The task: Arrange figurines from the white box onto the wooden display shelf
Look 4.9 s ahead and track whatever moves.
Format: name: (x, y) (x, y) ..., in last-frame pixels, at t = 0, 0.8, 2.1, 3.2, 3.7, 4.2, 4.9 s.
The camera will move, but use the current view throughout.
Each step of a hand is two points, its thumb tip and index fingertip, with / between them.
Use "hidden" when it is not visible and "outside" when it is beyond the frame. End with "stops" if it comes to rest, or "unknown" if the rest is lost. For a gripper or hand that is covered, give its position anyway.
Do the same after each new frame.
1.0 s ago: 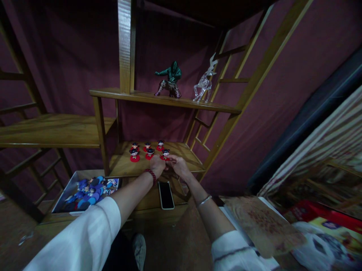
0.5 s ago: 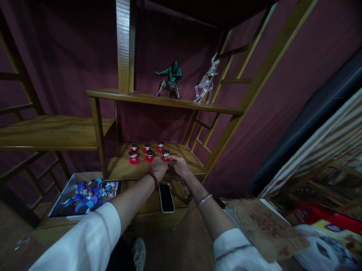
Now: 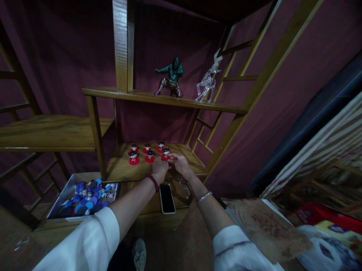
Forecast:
small red plastic piece: (172, 159) hidden hidden hidden hidden (134, 172) (108, 190)

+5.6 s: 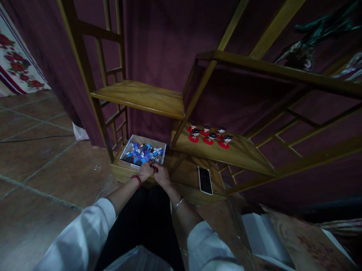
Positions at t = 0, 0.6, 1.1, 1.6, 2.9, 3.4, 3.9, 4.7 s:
small red plastic piece: (154, 168) (149, 164) (147, 165) (147, 165) (147, 165) (147, 165) (152, 158) hidden
left hand: (152, 169)/(154, 167) (147, 163)/(147, 163) (135, 161)/(135, 161) (135, 157)/(131, 157) (130, 156)/(130, 155) (130, 159)/(131, 158) stops
right hand: (155, 169)/(149, 166) (148, 166)/(145, 164) (146, 165)/(143, 164) (145, 165)/(143, 164) (145, 165)/(144, 165) (145, 166)/(144, 165) (151, 157)/(148, 155) (151, 153)/(149, 151)

